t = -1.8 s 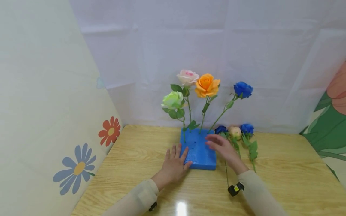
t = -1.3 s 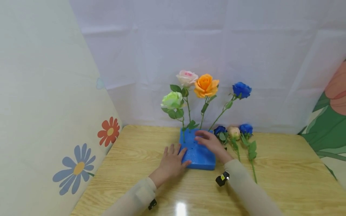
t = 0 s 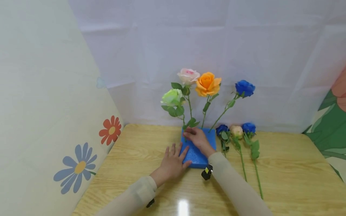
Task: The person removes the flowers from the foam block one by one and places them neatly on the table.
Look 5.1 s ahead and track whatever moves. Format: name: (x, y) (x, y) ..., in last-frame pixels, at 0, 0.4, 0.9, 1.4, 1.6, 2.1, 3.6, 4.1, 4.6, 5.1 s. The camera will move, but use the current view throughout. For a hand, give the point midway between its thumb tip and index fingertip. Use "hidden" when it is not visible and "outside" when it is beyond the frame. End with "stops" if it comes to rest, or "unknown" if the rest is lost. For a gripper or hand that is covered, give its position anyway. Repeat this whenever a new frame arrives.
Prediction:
pale green rose: (177, 110) (177, 110) (174, 107) (182, 104) (182, 106) (206, 114) (254, 118) (265, 122) (271, 127) (274, 135)
right hand: (173, 131) (173, 132) (173, 126) (178, 130) (181, 132) (198, 142) (243, 147) (252, 150) (258, 153) (263, 156)

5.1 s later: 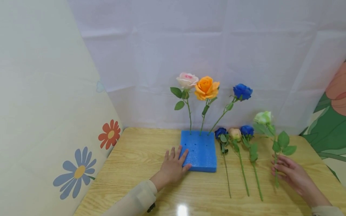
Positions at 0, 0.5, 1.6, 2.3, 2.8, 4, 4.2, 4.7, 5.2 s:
pale green rose: (271, 137) (271, 145) (269, 152) (276, 154) stops
right hand: (262, 158) (262, 164) (261, 167) (250, 157) (238, 147) (218, 131) (216, 128) (210, 126) (206, 123)

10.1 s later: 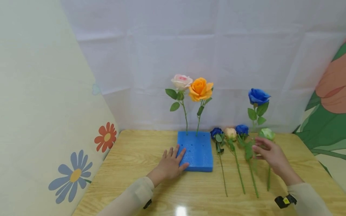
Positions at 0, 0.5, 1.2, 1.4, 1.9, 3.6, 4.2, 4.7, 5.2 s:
blue rose: (255, 120) (265, 125) (283, 134) (288, 139) (290, 152) hidden (273, 158) stops
right hand: (241, 141) (252, 146) (271, 152) (275, 154) (278, 162) unknown

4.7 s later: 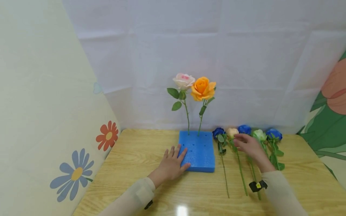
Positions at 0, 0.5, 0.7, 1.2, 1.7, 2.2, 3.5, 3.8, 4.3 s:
orange rose: (204, 103) (204, 103) (204, 103) (204, 103) (204, 103) (204, 103) (205, 105) (205, 104) (207, 97)
right hand: (221, 137) (213, 132) (210, 131) (205, 130) (201, 128) (195, 125) (188, 122) (188, 121) (190, 115)

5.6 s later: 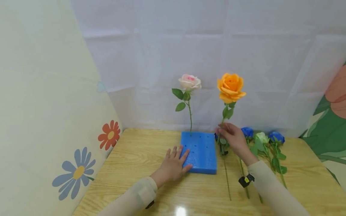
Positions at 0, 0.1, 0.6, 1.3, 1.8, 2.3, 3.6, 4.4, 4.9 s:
orange rose: (228, 107) (230, 109) (256, 110) (273, 115) (280, 125) (294, 132) (301, 154) (301, 162) (300, 163)
right hand: (207, 127) (208, 128) (225, 130) (252, 138) (266, 144) (280, 150) (291, 168) (291, 173) unknown

